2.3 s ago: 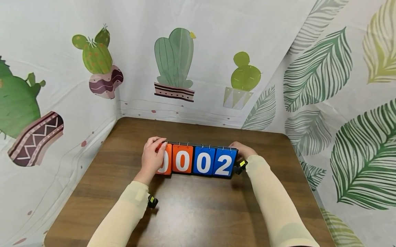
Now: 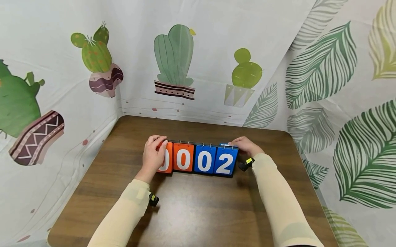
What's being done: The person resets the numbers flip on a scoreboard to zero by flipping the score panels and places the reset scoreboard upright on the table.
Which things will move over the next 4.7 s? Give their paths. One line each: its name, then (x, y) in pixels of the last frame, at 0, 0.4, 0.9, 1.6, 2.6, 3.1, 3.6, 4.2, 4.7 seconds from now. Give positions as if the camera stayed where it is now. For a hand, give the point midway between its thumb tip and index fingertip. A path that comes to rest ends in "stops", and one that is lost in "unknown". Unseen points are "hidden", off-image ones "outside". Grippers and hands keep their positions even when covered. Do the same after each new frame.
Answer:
blue flip card with 1 on the front and 2 on the back: (226, 145) (227, 143) (228, 140) (230, 131) (228, 148) (228, 161) stops
right hand: (225, 144) (223, 147) (226, 137) (229, 117) (226, 149) (219, 173) (217, 177) (217, 176) (228, 160)

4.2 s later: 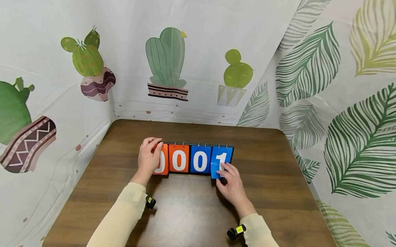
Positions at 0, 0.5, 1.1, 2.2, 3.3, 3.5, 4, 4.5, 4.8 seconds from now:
blue flip card with 0 on the front and 1 on the back: hidden hidden hidden (221, 142) (226, 138) (223, 148) (222, 160) stops
right hand: (212, 176) (223, 160) (220, 143) (218, 142) (220, 132) (220, 147) (216, 171) (213, 175) (212, 176)

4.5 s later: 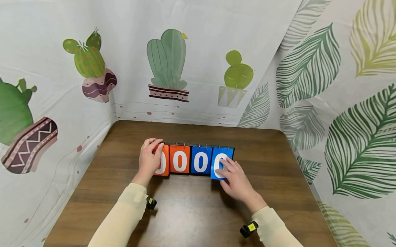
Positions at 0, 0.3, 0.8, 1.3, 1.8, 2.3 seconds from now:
right hand: (213, 175) (212, 176) (211, 176) (214, 159) (215, 155) unknown

